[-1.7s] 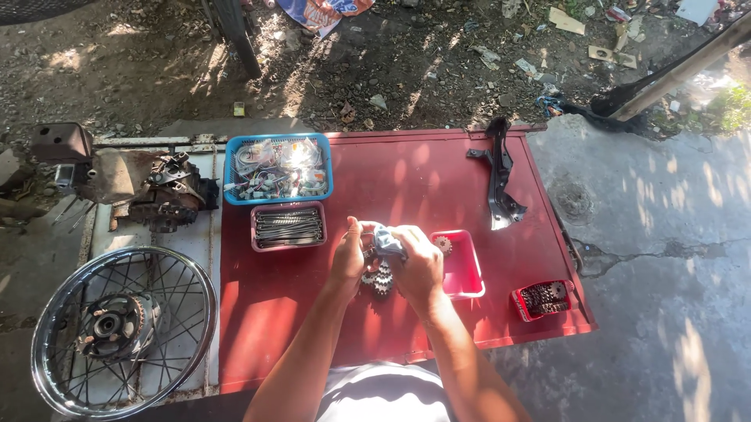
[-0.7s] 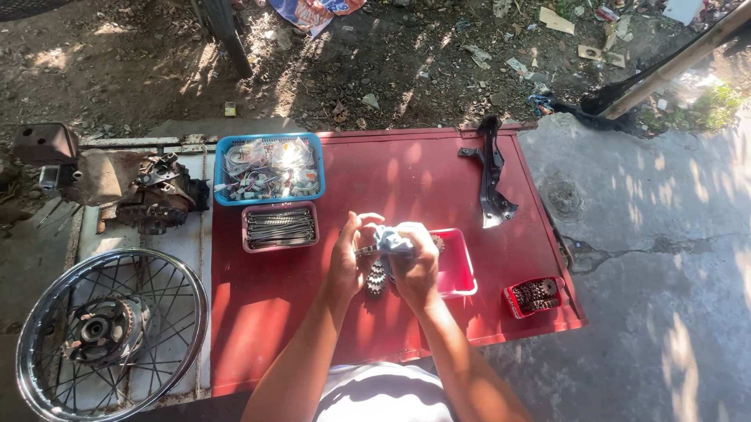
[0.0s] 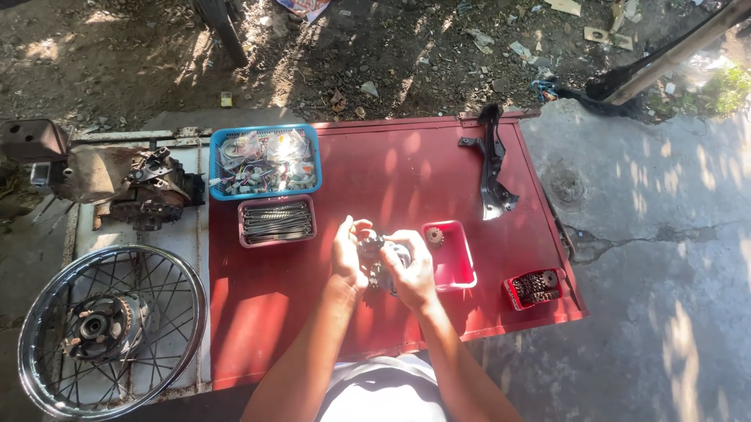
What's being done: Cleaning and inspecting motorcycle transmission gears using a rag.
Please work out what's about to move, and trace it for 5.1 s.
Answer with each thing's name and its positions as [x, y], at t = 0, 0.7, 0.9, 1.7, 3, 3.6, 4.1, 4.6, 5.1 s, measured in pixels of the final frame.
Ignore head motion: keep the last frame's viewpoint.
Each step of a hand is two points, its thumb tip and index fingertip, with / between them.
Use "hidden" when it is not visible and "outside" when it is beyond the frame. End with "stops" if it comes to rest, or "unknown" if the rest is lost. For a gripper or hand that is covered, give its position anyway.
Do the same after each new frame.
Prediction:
blue-grey rag: [394, 258] [429, 276] [446, 274] [444, 261] [420, 255] [426, 260] [397, 252] [373, 260] [373, 256]
small steel sprocket: [371, 247] [410, 238] [427, 232] [438, 229] [420, 224] [432, 221] stops
left hand: [345, 218]/[365, 224] [395, 214]/[406, 221] [405, 212]/[420, 216] [428, 231]/[427, 226] [416, 236]/[409, 225] [401, 246]/[402, 242] [371, 260]/[371, 255] [366, 265]/[355, 251] [366, 262]/[367, 262]
right hand: [382, 255]/[385, 242] [420, 247]/[418, 243] [435, 247]/[434, 243] [440, 241]/[439, 245] [422, 239]/[427, 234] [425, 241]/[423, 245] [393, 244]/[394, 237] [369, 260]/[376, 244] [368, 251]/[370, 250]

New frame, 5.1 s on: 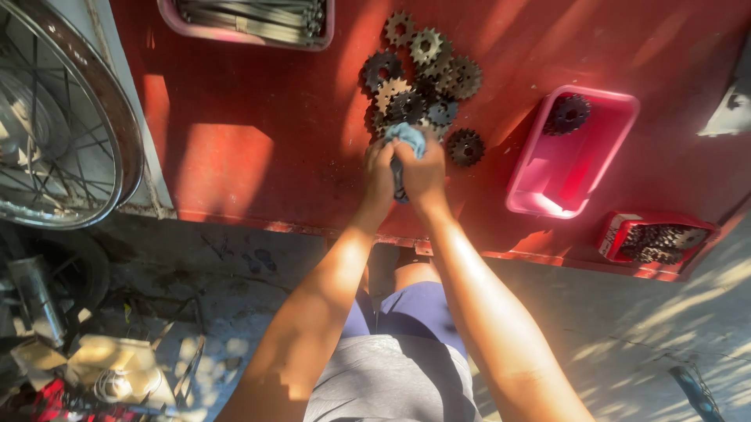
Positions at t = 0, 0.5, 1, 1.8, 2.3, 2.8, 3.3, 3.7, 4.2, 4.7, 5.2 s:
blue-grey rag: [405, 145] [392, 158] [399, 130] [403, 129] [407, 145] [449, 350] hidden outside hidden hidden hidden
small steel sprocket: hidden [388, 83] [388, 83] [370, 80] [359, 150] outside hidden hidden hidden hidden hidden
left hand: [391, 140]/[395, 134] [384, 157]/[388, 156] [361, 114]/[366, 106] [365, 91]/[369, 91] [368, 136]/[371, 131] [361, 277]/[376, 233] unknown
right hand: [396, 135]/[404, 129] [382, 154]/[388, 151] [403, 107]/[410, 92] [411, 102]/[416, 95] [381, 149]/[411, 117] [446, 344]/[420, 348] unknown

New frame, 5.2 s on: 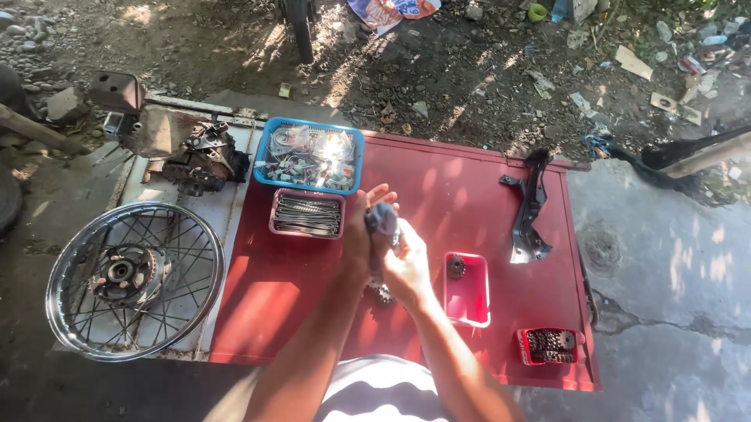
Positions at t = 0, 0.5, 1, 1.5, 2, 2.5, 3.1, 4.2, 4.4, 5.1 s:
blue-grey rag: [381, 222] [399, 216] [387, 235] [385, 242] [385, 239] [371, 253] [377, 245] [393, 238] [389, 241] [384, 242]
small steel sprocket: hidden [386, 233] [382, 240] [379, 246] [376, 253] hidden hidden [381, 251] hidden hidden
left hand: [364, 196]/[389, 190] [374, 201]/[399, 194] [370, 200]/[400, 198] [367, 204]/[381, 225] [368, 212]/[388, 216] [366, 212]/[385, 216] [366, 211]/[387, 209] [360, 209]/[401, 207] [361, 207]/[400, 198] [349, 207]/[386, 200]
right hand: [380, 236]/[372, 226] [390, 233]/[387, 229] [384, 249]/[380, 242] [381, 255]/[374, 240] [386, 261]/[375, 240] [379, 267]/[368, 248] [378, 258]/[369, 244] [388, 246]/[382, 237] [384, 248]/[378, 239] [380, 250]/[377, 233]

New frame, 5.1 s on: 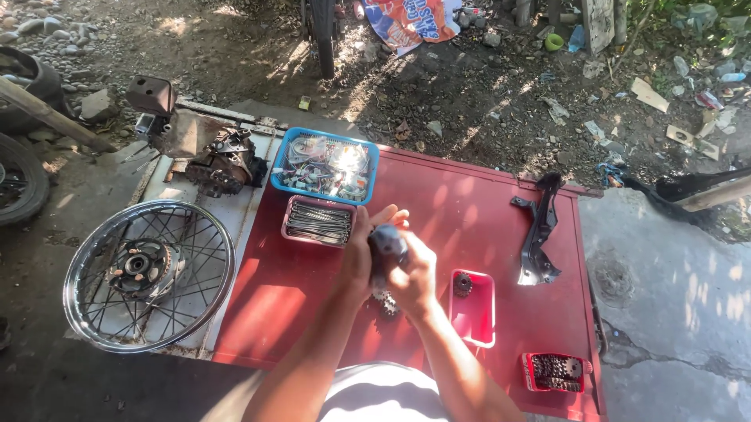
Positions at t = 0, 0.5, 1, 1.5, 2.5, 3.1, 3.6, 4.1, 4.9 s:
blue-grey rag: [387, 244] [388, 242] [397, 225] [369, 240] [385, 232] [383, 234] [369, 246] [375, 237] [376, 248]
small steel sprocket: hidden hidden [383, 241] [380, 242] [373, 244] [369, 244] [366, 245] [364, 247] [362, 253]
left hand: [355, 209]/[390, 205] [367, 206]/[397, 205] [369, 209]/[396, 211] [359, 202]/[387, 202] [363, 206]/[385, 213] [358, 210]/[385, 207] [348, 208]/[386, 207] [353, 208]/[384, 207] [339, 209]/[381, 212]
right hand: [383, 252]/[381, 235] [384, 253]/[380, 241] [390, 237]/[385, 229] [366, 252]/[366, 241] [380, 243]/[379, 236] [374, 252]/[375, 245] [364, 259]/[365, 243] [371, 253]/[373, 241] [372, 266]/[368, 243]

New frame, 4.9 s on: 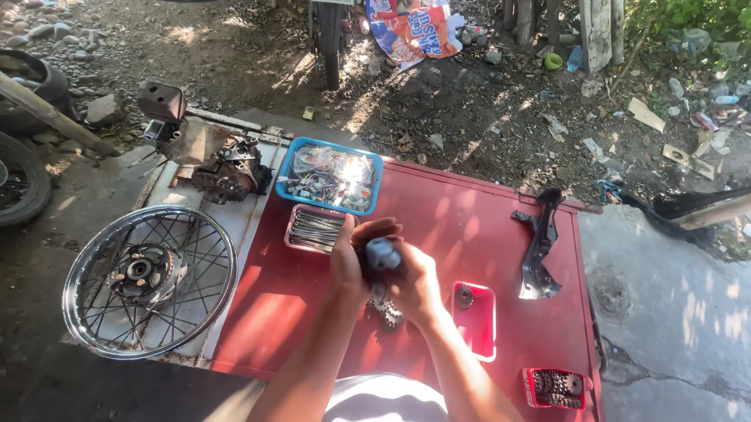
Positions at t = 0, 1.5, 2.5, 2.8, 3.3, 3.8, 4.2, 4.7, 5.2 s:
blue-grey rag: [383, 256] [376, 263] [353, 263] [348, 266] [373, 273] [392, 264] [407, 276] [389, 282] [399, 280]
small steel sprocket: [367, 260] hidden hidden hidden [356, 261] [379, 280] hidden hidden hidden
left hand: [346, 216]/[387, 220] [371, 220]/[398, 215] [342, 216]/[380, 220] [335, 218]/[371, 224] [344, 227]/[369, 227] [374, 251]/[398, 255] [381, 253]/[403, 251] [378, 247]/[403, 243] [387, 246]/[411, 242]
right hand: [378, 273]/[375, 250] [375, 275]/[374, 256] [345, 272]/[350, 258] [339, 277]/[344, 266] [374, 260]/[367, 272] [385, 278]/[388, 262] [393, 293]/[406, 264] [392, 299]/[394, 266] [402, 291]/[401, 271]

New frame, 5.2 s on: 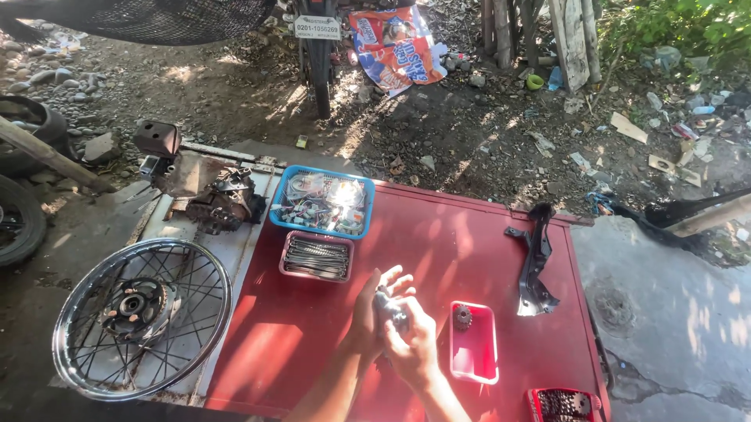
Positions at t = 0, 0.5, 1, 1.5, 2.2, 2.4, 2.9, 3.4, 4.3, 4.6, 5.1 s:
blue-grey rag: [390, 311] [412, 296] [411, 285] [397, 291] [409, 277] [397, 282] [393, 284] [413, 289] [403, 284] [412, 281] [401, 273]
left hand: [376, 276]/[400, 271] [391, 277]/[415, 275] [392, 267]/[412, 262] [382, 262]/[401, 258] [388, 265]/[409, 264] [380, 260]/[405, 262] [377, 263]/[401, 260] [397, 269]/[420, 267] [384, 253]/[410, 254] [396, 247]/[416, 256] [385, 252]/[396, 250]
right hand: [393, 322]/[391, 301] [406, 305]/[409, 292] [408, 297]/[409, 285] [393, 299]/[395, 292] [404, 290]/[406, 280] [398, 294]/[396, 285] [391, 292]/[390, 285] [408, 299]/[408, 294] [392, 289]/[396, 288] [395, 282]/[402, 280] [399, 299]/[397, 275]

